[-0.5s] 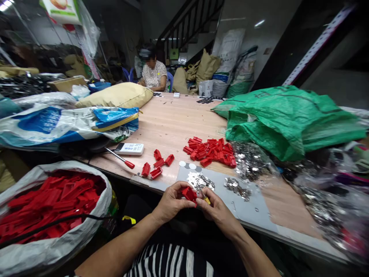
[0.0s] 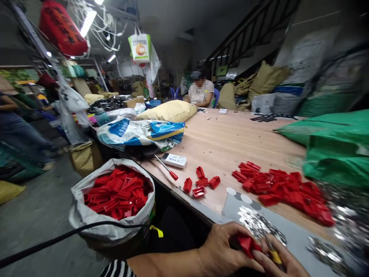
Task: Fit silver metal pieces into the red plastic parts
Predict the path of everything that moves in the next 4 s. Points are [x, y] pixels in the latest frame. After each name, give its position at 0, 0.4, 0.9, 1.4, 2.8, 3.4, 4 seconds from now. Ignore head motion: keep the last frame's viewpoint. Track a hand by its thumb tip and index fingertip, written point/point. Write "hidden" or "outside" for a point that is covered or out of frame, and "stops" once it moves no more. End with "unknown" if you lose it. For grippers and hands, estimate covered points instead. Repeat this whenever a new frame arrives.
red plastic part: [248, 245] [244, 237] [233, 229] [233, 229] [242, 239] [244, 242] [237, 236]
small yellow-handled screwdriver: [274, 255] [264, 252] [253, 248] [248, 248] hidden hidden hidden
left hand: outside/[259, 242] [263, 257]/[251, 231] [239, 242]/[244, 226] [238, 242]/[245, 228] [239, 229]/[238, 232] [239, 229]/[242, 234] [236, 228]/[229, 232]

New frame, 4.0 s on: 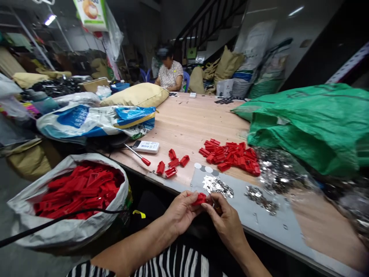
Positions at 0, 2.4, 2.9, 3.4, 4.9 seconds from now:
handful of red plastic parts: [168, 168] [120, 151] hidden hidden hidden
left hand: [199, 193]/[195, 197] [127, 156]/[119, 156] [107, 158]/[101, 154] [183, 167]/[175, 147] unknown

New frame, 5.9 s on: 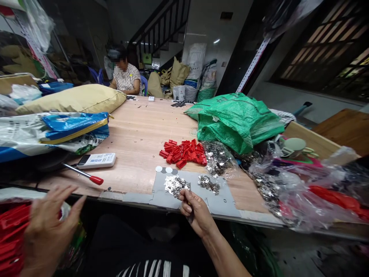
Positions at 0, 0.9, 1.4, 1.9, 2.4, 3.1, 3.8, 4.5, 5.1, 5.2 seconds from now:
red plastic part: hidden [185, 162] [166, 207] [164, 211] [162, 212] stops
small yellow-handled screwdriver: hidden hidden [182, 200] [221, 193] [215, 195] [212, 190] [225, 195] [229, 195] [215, 192] [218, 193]
left hand: [93, 199]/[89, 187] [155, 211]/[159, 197] [169, 211]/[167, 196] [168, 213]/[163, 202] [167, 214]/[162, 202] stops
right hand: [185, 191]/[182, 195] [184, 163]/[182, 163] [175, 200]/[172, 203] [217, 193]/[219, 194] [214, 197]/[210, 195] [209, 192]/[207, 188] [220, 194]/[217, 192] [224, 195]/[222, 195] [214, 194]/[211, 192] [217, 194]/[213, 193]

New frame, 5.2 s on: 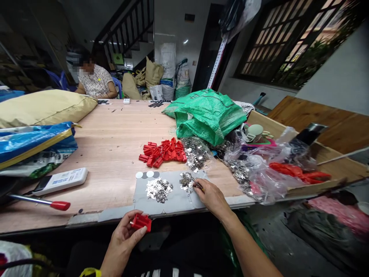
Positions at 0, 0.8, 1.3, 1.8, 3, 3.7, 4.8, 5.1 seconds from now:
red plastic part: [141, 222] [141, 224] [141, 224] [142, 225] [163, 210] [164, 216] [164, 224] [165, 225]
small yellow-handled screwdriver: [198, 185] [197, 190] [204, 186] [211, 191] [182, 199] [180, 202] [179, 209] [179, 211]
small silver metal piece: hidden hidden hidden hidden [169, 202] [166, 204] [166, 211] [168, 215]
left hand: [146, 224]/[141, 212] [146, 226]/[142, 213] [145, 225]/[140, 213] [147, 226]/[141, 215] [165, 202]/[168, 203] [165, 206]/[165, 212] [165, 215]/[164, 217] [166, 215]/[165, 219]
right hand: [197, 188]/[193, 187] [196, 192]/[194, 191] [201, 186]/[199, 187] [207, 192]/[205, 192] [172, 200]/[173, 201] [170, 205]/[169, 205] [171, 212]/[169, 213] [173, 213]/[171, 214]

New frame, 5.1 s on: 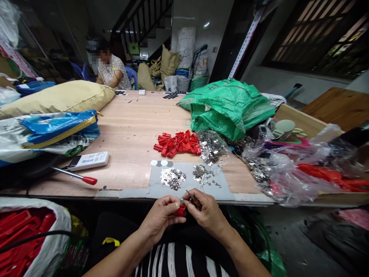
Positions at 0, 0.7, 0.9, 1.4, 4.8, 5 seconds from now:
red plastic part: [180, 210] [169, 199] [169, 200] [169, 199] [169, 203] [168, 203]
small yellow-handled screwdriver: [194, 199] [185, 199] [183, 199] [183, 199] hidden [354, 253]
left hand: [181, 201]/[180, 205] [173, 205]/[172, 189] [173, 207]/[172, 190] [173, 204]/[171, 189] [172, 209]/[163, 196] [172, 208]/[164, 197]
right hand: [187, 201]/[186, 202] [180, 199]/[177, 202] stops

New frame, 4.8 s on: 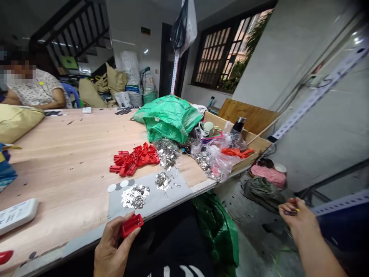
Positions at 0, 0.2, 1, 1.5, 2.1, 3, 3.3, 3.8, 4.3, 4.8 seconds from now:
red plastic part: [132, 225] [130, 226] [125, 224] [122, 220] [122, 220] [120, 220] [119, 219] [118, 218] [120, 222] [117, 218]
small yellow-handled screwdriver: hidden [251, 194] [162, 196] [144, 206] [151, 196] [147, 196] [145, 198] [137, 202] [137, 205] [135, 202]
left hand: [136, 230]/[125, 220] [135, 229]/[125, 221] [129, 227]/[122, 218] [127, 223]/[122, 211] [127, 224]/[121, 211] [127, 221]/[118, 214] [127, 220]/[120, 211] [125, 219]/[117, 208] [124, 222]/[121, 209] [124, 219]/[117, 210]

